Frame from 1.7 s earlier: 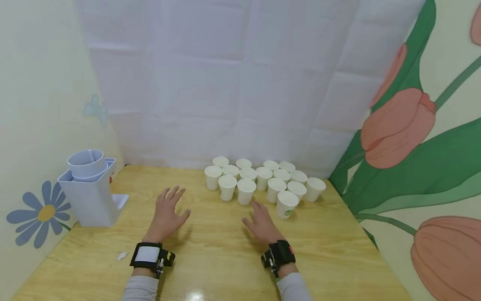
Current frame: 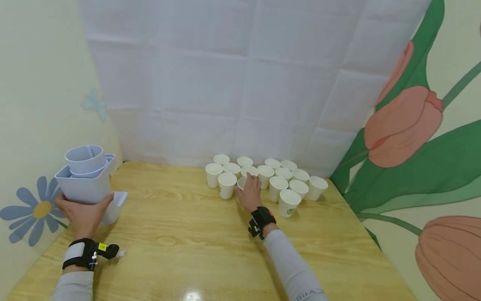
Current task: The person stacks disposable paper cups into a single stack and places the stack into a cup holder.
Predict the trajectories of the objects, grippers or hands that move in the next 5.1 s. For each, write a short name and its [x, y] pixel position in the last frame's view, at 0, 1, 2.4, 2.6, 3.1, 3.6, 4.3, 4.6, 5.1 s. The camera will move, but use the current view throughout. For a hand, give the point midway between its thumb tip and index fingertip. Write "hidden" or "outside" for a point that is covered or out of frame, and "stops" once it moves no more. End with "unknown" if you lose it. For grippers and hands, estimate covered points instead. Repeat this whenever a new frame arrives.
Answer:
light blue plastic cup holder: [88, 186] [129, 190] [140, 199] stops
white paper cup: [242, 187] [210, 208] [195, 211] [198, 212] [198, 212] [198, 212] [200, 212] [203, 212] [205, 211]
left hand: [96, 191] [135, 192] [132, 196] [123, 202] [186, 203] [208, 194] [219, 206] stops
right hand: [252, 180] [216, 202] [202, 205] [205, 201] [226, 183] [230, 175] [231, 180] [233, 183] [233, 190]

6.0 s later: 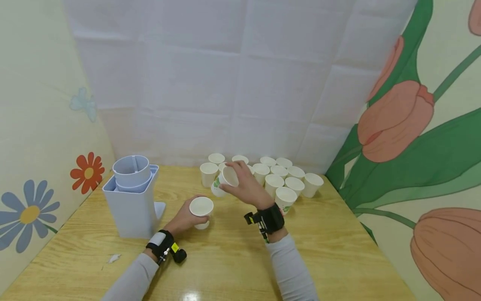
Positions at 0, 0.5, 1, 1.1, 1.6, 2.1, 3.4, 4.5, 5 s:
white paper cup: [225, 181] [209, 187] [204, 199] [204, 199] [201, 202] [200, 203] [199, 208] stops
right hand: [233, 175] [217, 182] [209, 194] [209, 195] [206, 198] [204, 198] [203, 205] [244, 184] [281, 180]

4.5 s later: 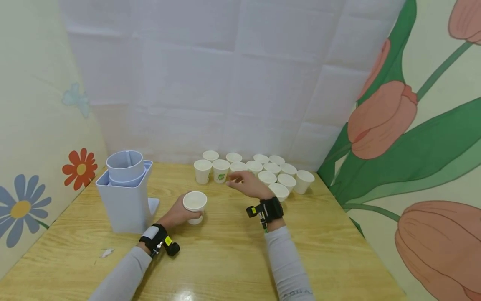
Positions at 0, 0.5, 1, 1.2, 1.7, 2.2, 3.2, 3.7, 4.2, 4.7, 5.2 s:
white paper cup: [279, 192] [279, 192] [279, 192] [279, 192] [275, 199] [274, 199] [271, 197] [263, 187] [249, 178] [238, 176] [215, 183]
right hand: [237, 180] [273, 176] [280, 180] [280, 181] [280, 181] [281, 182] [283, 177] [278, 167] [267, 165] [255, 164] [232, 170]

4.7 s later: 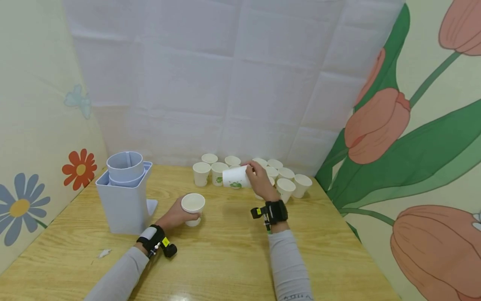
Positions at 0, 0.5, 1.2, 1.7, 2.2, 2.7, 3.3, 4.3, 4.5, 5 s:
white paper cup: [236, 177] [213, 183] [200, 195] [196, 197] [194, 198] [191, 201] stops
right hand: [253, 167] [231, 172] [213, 178] [205, 182] [199, 188] [193, 194] [191, 200] [192, 198] [193, 196] [198, 182]

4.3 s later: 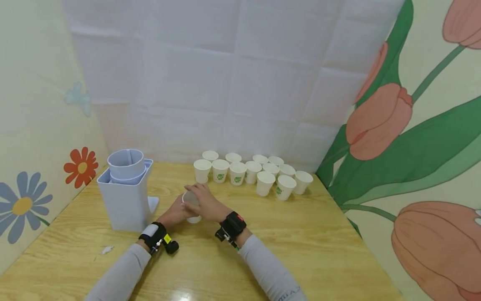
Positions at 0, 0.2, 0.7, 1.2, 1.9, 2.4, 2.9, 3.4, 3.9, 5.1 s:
white paper cup: [202, 171] [202, 171] [202, 171] [202, 171] [202, 171] [193, 173] [197, 175] [210, 183] [214, 186] [208, 168]
right hand: [193, 196] [194, 193] [199, 180] [201, 161] [203, 167] [204, 170] [208, 176] [219, 183] [221, 183] [217, 168]

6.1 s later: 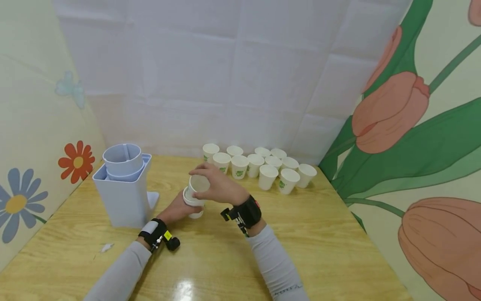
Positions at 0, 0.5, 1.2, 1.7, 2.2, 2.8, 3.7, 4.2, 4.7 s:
right hand: [201, 185] [199, 187] [198, 186] [197, 188] [195, 193] [195, 191] [206, 152] [212, 148] [213, 151]

